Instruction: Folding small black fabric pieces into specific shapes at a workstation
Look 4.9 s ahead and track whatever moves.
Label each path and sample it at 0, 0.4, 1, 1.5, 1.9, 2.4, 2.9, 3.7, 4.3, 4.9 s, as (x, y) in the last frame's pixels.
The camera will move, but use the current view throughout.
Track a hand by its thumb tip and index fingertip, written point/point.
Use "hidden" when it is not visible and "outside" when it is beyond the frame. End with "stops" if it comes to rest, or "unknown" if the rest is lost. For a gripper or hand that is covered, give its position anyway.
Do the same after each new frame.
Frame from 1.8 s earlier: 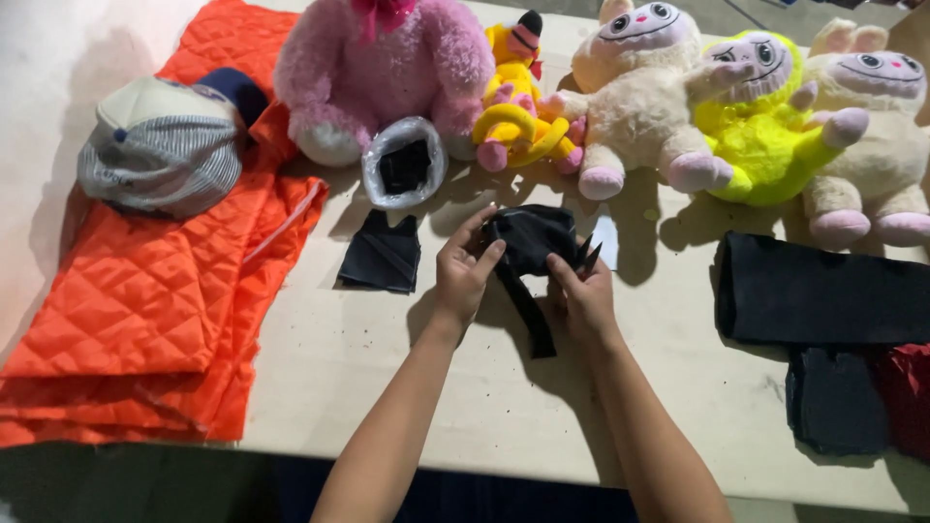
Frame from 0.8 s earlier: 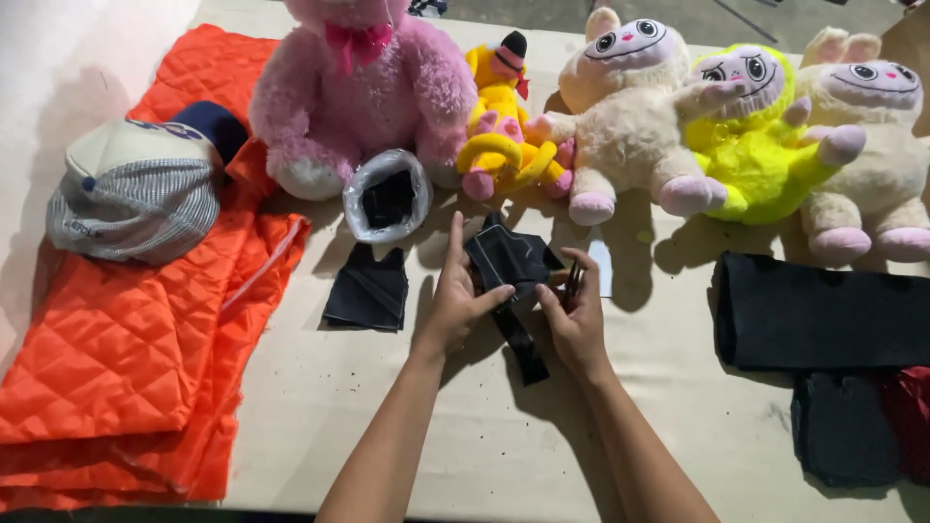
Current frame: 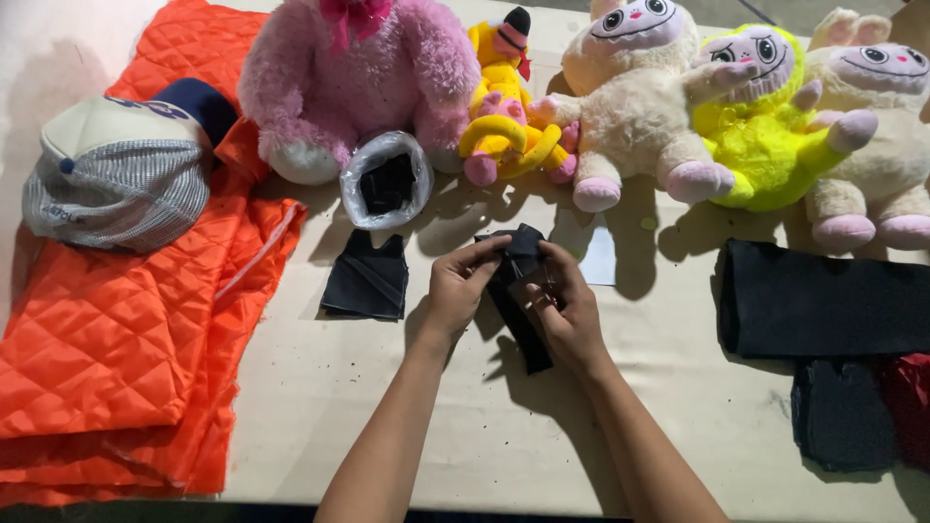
small black thread snips: (549, 291) (523, 301) (524, 291) (524, 289) (528, 289) stops
left hand: (502, 255)/(508, 232) (499, 253)/(492, 222) (511, 267)/(494, 217) (512, 267)/(487, 210) (520, 274)/(496, 209) (528, 279)/(504, 210) (525, 282)/(501, 213) (520, 275)/(487, 206) (523, 280)/(495, 206) (530, 285)/(505, 210)
right hand: (532, 288)/(541, 247) (526, 294)/(516, 280) (536, 286)/(514, 276) (533, 284)/(516, 278) (539, 282)/(522, 279) (538, 282)/(524, 280) (539, 283)/(525, 282) (539, 284)/(524, 289) stops

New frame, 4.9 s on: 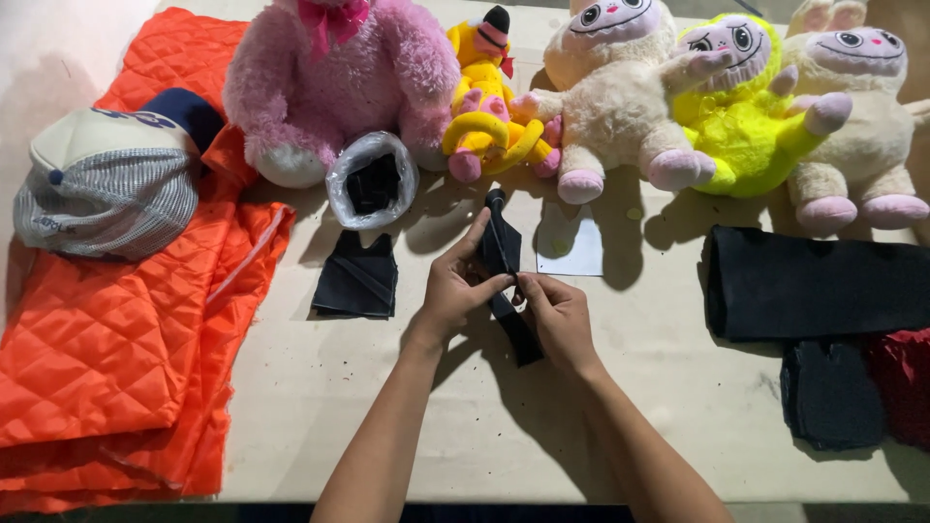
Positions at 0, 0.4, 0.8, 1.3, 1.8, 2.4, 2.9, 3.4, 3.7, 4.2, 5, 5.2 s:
black fabric piece with trailing strip: (501, 251) (503, 252) (507, 257) (512, 261) (514, 264) (516, 269) (521, 272) (524, 272) (528, 275) stops
left hand: (516, 278)/(487, 205) (514, 281)/(484, 210) (521, 292)/(495, 216) (530, 299)/(506, 221) (529, 300)/(506, 223) (531, 307)/(509, 227) (535, 311)/(513, 229) (538, 317)/(519, 231) (543, 327)/(527, 232) (544, 327)/(522, 230) (545, 335)/(527, 235) (546, 335)/(527, 233)
right hand: (526, 278)/(512, 287) (529, 278)/(515, 281) (534, 275)/(519, 272) (538, 273)/(524, 271) (538, 269)/(525, 270) (537, 268)/(523, 273) (539, 265)/(527, 271) (542, 265)/(528, 272) (542, 262)/(528, 273) stops

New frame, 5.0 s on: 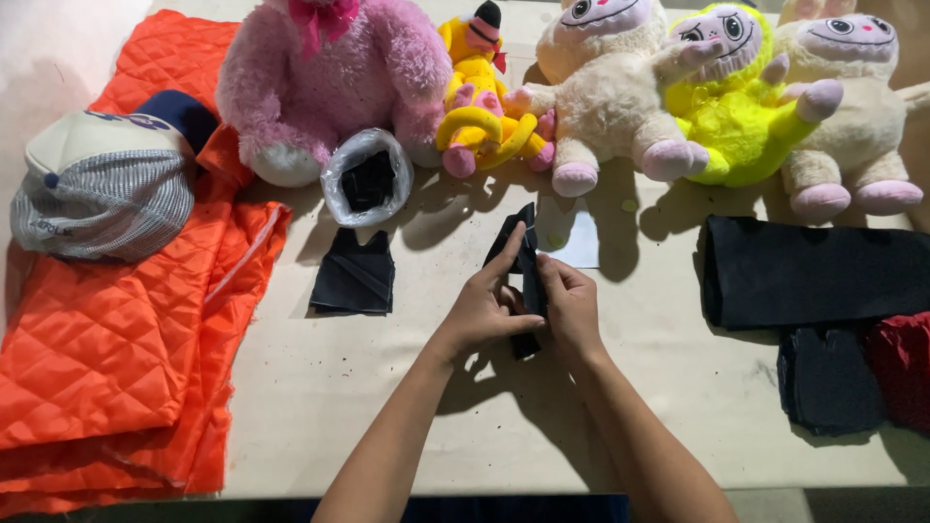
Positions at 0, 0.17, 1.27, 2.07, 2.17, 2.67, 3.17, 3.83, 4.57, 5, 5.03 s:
black fabric piece with trailing strip: (527, 270) (527, 270) (526, 270) (526, 271) (524, 269) (525, 271) (523, 266) (496, 263) (494, 271) stops
small black thread snips: hidden hidden hidden hidden hidden hidden hidden (553, 269) (540, 246) (532, 247) (531, 246)
left hand: (542, 327)/(521, 228) (542, 327)/(521, 226) (537, 327)/(517, 223) (536, 331)/(517, 228) (534, 330)/(515, 227) (534, 332)/(520, 229) (541, 326)/(513, 215) (504, 269)/(482, 213) (461, 239)/(438, 205) (492, 252)/(497, 265) (487, 249)/(497, 258)
right hand: (540, 253)/(530, 275) (540, 252)/(527, 273) (536, 255)/(528, 264) (541, 256)/(532, 266) (539, 257)/(530, 267) (540, 255)/(531, 267) (540, 255)/(530, 270) (532, 256)/(537, 242) (525, 255)/(523, 246) (512, 260)/(515, 228) (513, 258)/(516, 226)

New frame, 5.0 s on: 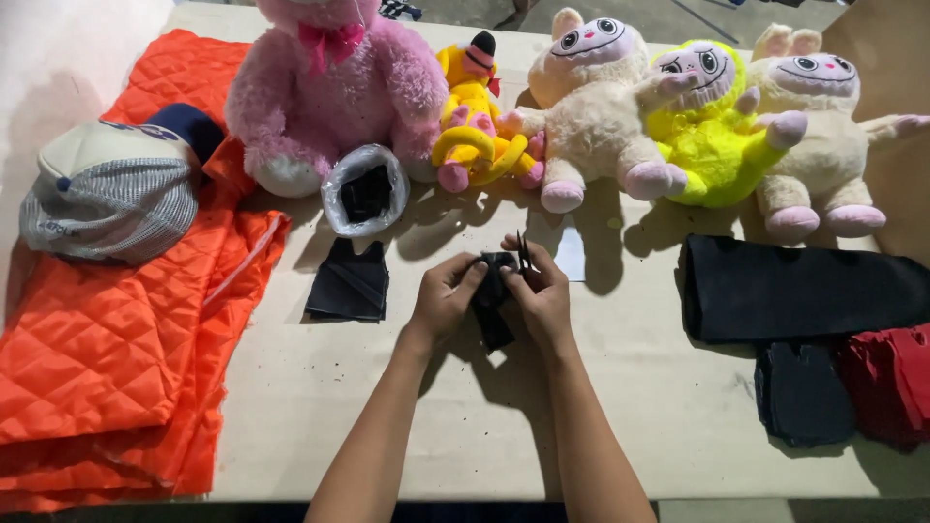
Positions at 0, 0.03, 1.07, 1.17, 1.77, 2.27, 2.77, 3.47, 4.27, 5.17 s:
black fabric piece with trailing strip: (494, 285) (491, 283) (477, 276) (477, 275) (490, 276) (471, 260) (478, 262) (477, 264) (469, 258) (481, 259)
small black thread snips: (523, 257) (523, 257) (542, 256) (543, 255) (566, 247) (504, 281) (494, 291) (495, 291) (492, 289) hidden
left hand: (485, 261)/(489, 274) (480, 258)/(489, 267) (457, 252)/(462, 264) (453, 247)/(460, 255) (491, 285)/(479, 231) (474, 273)/(449, 213) (485, 285)/(461, 216) (482, 287)/(457, 212) (479, 281)/(443, 206) (488, 291)/(459, 211)
right hand: (504, 269)/(507, 239) (505, 267)/(508, 237) (509, 272)/(517, 259) (509, 271)/(517, 258) (539, 255)/(543, 244) (511, 263)/(495, 288) (499, 276)/(487, 297) (497, 274)/(483, 296) (496, 272)/(487, 295) (497, 271)/(488, 289)

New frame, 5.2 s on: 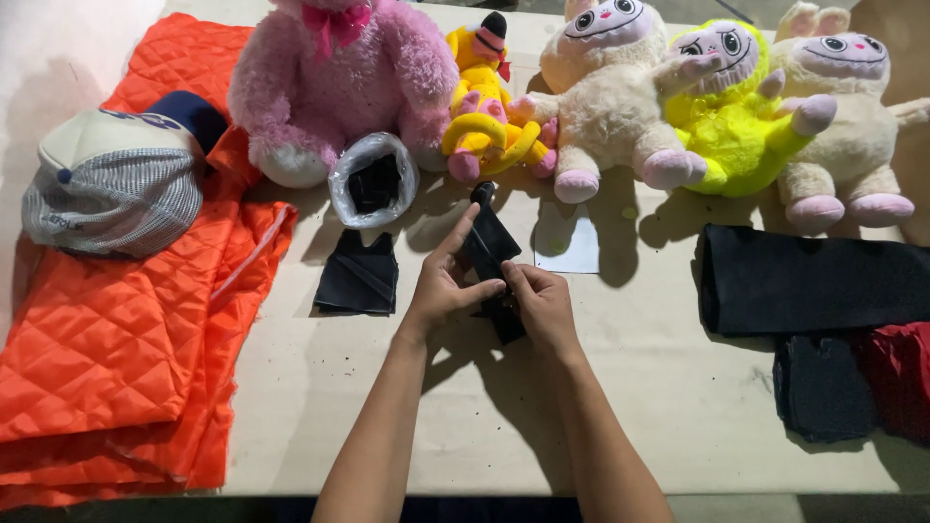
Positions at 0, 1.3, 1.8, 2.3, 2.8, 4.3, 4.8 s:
black fabric piece with trailing strip: (493, 253) (503, 261) (504, 261) (501, 263) (508, 264) (497, 273) (493, 266)
small black thread snips: hidden hidden hidden hidden (562, 248) (509, 283) (507, 285)
left hand: (500, 285)/(470, 203) (512, 300)/(492, 214) (510, 304)/(493, 216) (507, 300)/(483, 210) (511, 280)/(501, 226) (487, 265)/(483, 223) (490, 267)/(489, 225)
right hand: (509, 264)/(499, 282) (516, 261)/(505, 279) (518, 259)/(508, 281) (523, 258)/(513, 277) (529, 252)/(535, 267) (517, 268)/(504, 290) (515, 272)/(504, 288)

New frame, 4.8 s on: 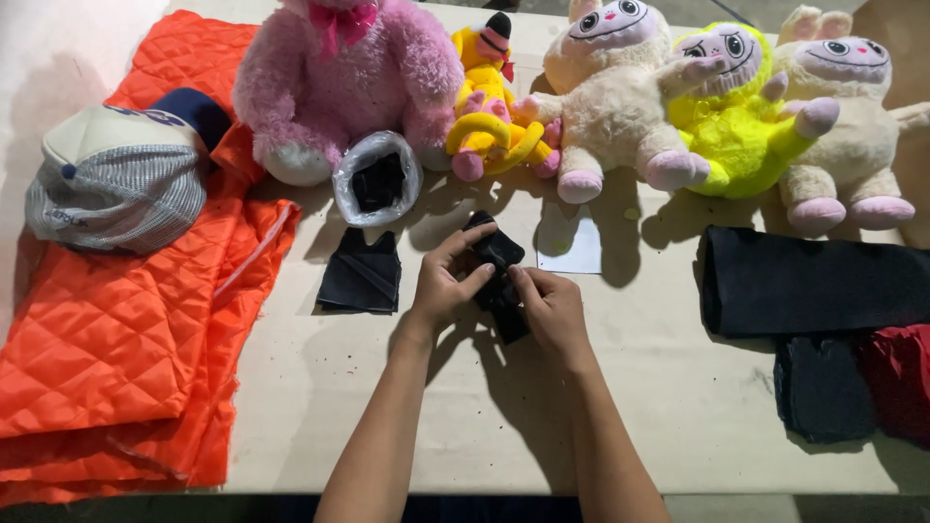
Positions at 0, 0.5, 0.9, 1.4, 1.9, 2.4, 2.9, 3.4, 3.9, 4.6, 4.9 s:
black fabric piece with trailing strip: (497, 266) (504, 269) (504, 264) (505, 262) (510, 262) (510, 261) (512, 266) stops
left hand: (493, 267)/(493, 225) (505, 276)/(504, 228) (507, 279)/(502, 224) (510, 284)/(497, 216) (515, 291)/(504, 220) (515, 295)/(506, 224) (519, 300)/(512, 222) (517, 306)/(504, 220) (522, 311)/(511, 220) stops

